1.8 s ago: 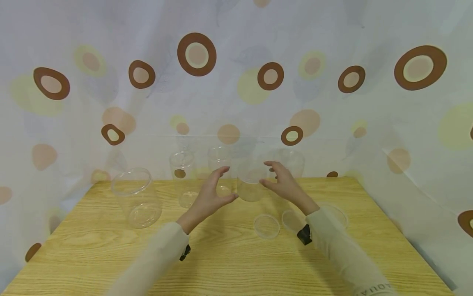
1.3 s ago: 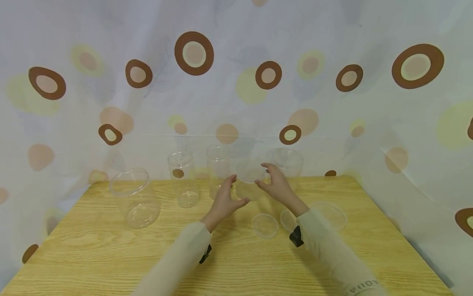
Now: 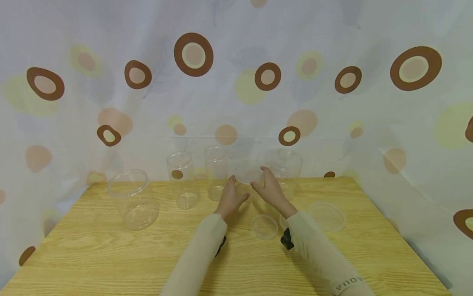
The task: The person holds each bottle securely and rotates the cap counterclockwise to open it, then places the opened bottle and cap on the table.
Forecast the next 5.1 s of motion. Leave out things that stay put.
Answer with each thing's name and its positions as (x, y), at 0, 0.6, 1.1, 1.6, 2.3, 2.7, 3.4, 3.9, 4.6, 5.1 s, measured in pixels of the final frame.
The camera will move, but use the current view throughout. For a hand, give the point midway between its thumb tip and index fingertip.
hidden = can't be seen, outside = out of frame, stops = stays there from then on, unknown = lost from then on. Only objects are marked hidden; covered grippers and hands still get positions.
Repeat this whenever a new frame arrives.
short clear plastic jar: (246, 186) (246, 186) (246, 187) (247, 188) (244, 196) (242, 201) (239, 209) stops
frosted white screw lid: (248, 172) (247, 172) (248, 173) (249, 173) (247, 179) (246, 183) (241, 190) stops
left hand: (246, 182) (246, 181) (247, 182) (247, 183) (242, 187) (244, 191) (242, 195) stops
right hand: (261, 173) (260, 173) (262, 174) (263, 174) (260, 178) (258, 182) (253, 185) stops

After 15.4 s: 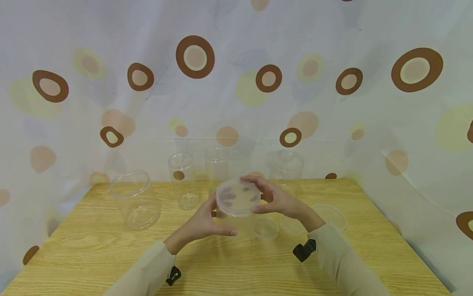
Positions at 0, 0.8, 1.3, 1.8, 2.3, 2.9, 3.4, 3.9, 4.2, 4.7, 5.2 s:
short clear plastic jar: (236, 218) (234, 213) (235, 216) (234, 220) (223, 214) (201, 215) (195, 216) (194, 217) (192, 217) stops
frosted white screw lid: (239, 197) (235, 192) (238, 195) (240, 190) (253, 177) (255, 187) (253, 192) (246, 202) (244, 204) (238, 210) (238, 214)
left hand: (240, 205) (239, 201) (239, 204) (239, 206) (226, 206) (205, 207) (199, 211) (197, 212) (197, 211) (194, 213) (193, 214)
right hand: (251, 192) (250, 187) (248, 190) (252, 183) (263, 174) (262, 181) (255, 188) (248, 197) (244, 199) (237, 206) (234, 212)

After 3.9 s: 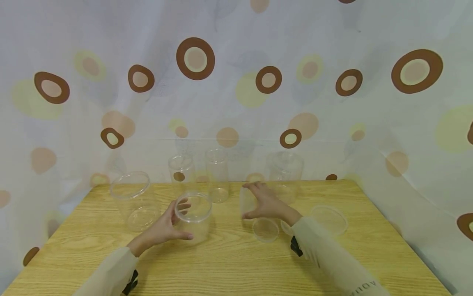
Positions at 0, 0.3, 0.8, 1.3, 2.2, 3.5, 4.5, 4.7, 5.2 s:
frosted white screw lid: (245, 203) (244, 205) (238, 212) stops
left hand: (197, 214) (196, 213) (193, 215) (192, 216) (191, 199) (258, 187) (277, 176) (278, 175) (280, 173)
right hand: (247, 199) (244, 200) (236, 208) (234, 213) (247, 190) (300, 159) stops

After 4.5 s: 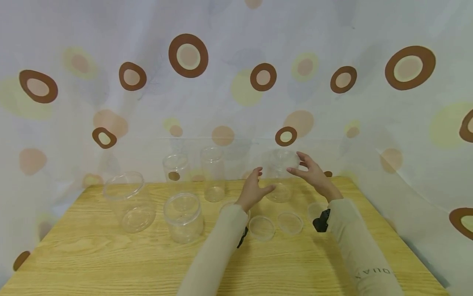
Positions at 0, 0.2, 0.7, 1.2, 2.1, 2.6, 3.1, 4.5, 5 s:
tall wide clear plastic jar: (280, 179) (280, 179) (280, 179) (278, 178) (265, 186) (255, 196) (245, 205) (238, 215) (239, 215)
clear plastic screw lid: (282, 160) (282, 160) (282, 159) (282, 157) (269, 159) (258, 168) (250, 177) (241, 186) (242, 186)
left hand: (273, 174) (273, 174) (276, 171) (276, 168) (263, 171) (253, 180) (247, 189) (242, 199) (242, 200)
right hand: (297, 160) (296, 160) (296, 160) (294, 156) (282, 159) (273, 168) (262, 175) (248, 182) (251, 182)

